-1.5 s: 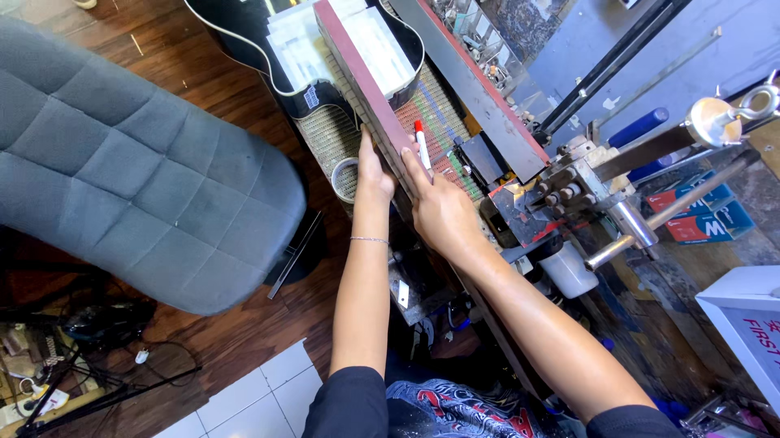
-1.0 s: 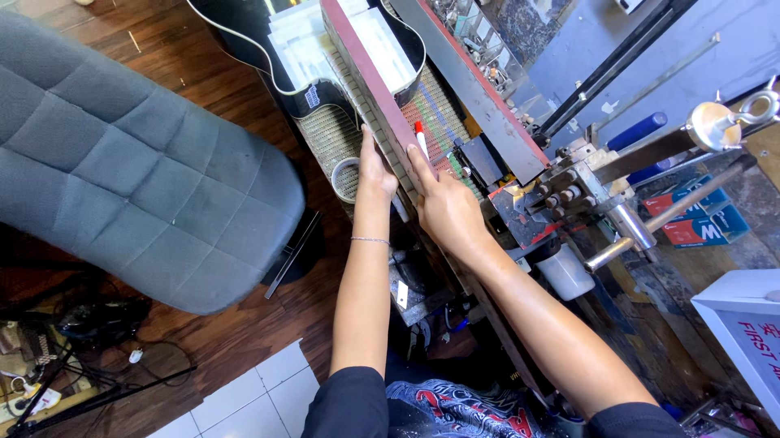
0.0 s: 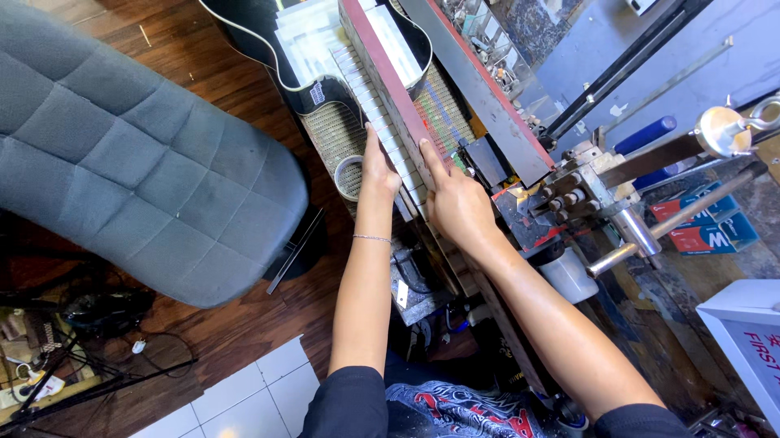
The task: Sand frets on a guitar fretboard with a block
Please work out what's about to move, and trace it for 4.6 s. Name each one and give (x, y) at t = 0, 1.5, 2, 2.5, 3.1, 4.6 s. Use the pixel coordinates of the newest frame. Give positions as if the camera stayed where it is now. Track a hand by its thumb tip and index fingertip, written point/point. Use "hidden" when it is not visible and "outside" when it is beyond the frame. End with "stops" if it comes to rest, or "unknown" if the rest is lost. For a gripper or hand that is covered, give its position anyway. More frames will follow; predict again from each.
long sanding beam with reddish sandpaper: (436, 178) (444, 181) (439, 182) (432, 181) (419, 176) (412, 188)
right hand: (433, 196)/(426, 142) (439, 192)/(434, 139) (433, 195)/(428, 142) (429, 197)/(422, 146) (419, 190)/(411, 141) (412, 199)/(402, 145)

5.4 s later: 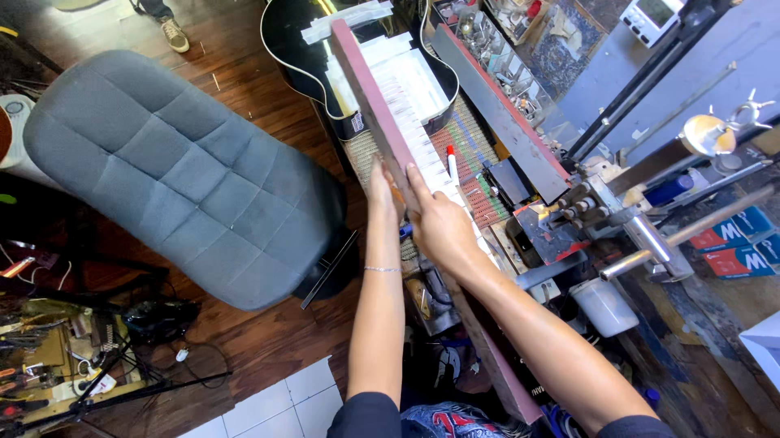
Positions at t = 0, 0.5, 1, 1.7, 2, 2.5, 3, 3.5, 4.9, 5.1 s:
long sanding beam with reddish sandpaper: (418, 212) (333, 218) (329, 241) (247, 196) (205, 165) (161, 105) (180, 79) (198, 80) outside outside
left hand: (375, 153)/(392, 156) (339, 199)/(333, 194) (326, 219)/(328, 210) (259, 212)/(246, 202) (199, 184)/(198, 177) (170, 131)/(169, 131) (151, 72)/(171, 73) (140, 50)/(179, 54) outside outside
right hand: (416, 215)/(411, 166) (356, 265)/(351, 217) (378, 326)/(373, 261) (295, 301)/(292, 244) (205, 264)/(213, 212) (173, 202)/(176, 157) (151, 140)/(165, 93) (108, 107)/(137, 64) outside outside

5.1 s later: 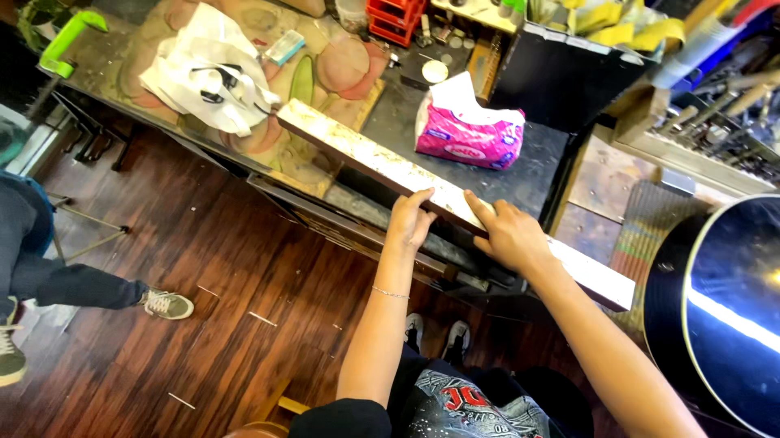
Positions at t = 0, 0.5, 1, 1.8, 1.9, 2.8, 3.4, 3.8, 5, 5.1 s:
long sanding beam with reddish sandpaper: (451, 203) (455, 196) (457, 195) (467, 204) stops
left hand: (437, 191)/(428, 181) (445, 185)/(439, 186) (447, 186)/(441, 202) (653, 297)/(694, 281) (760, 387)/outside outside outside outside outside outside
right hand: (478, 244)/(468, 197) (475, 228)/(474, 191) (474, 222)/(474, 188) (691, 326)/(707, 298) (765, 394)/(779, 365) outside outside outside outside outside

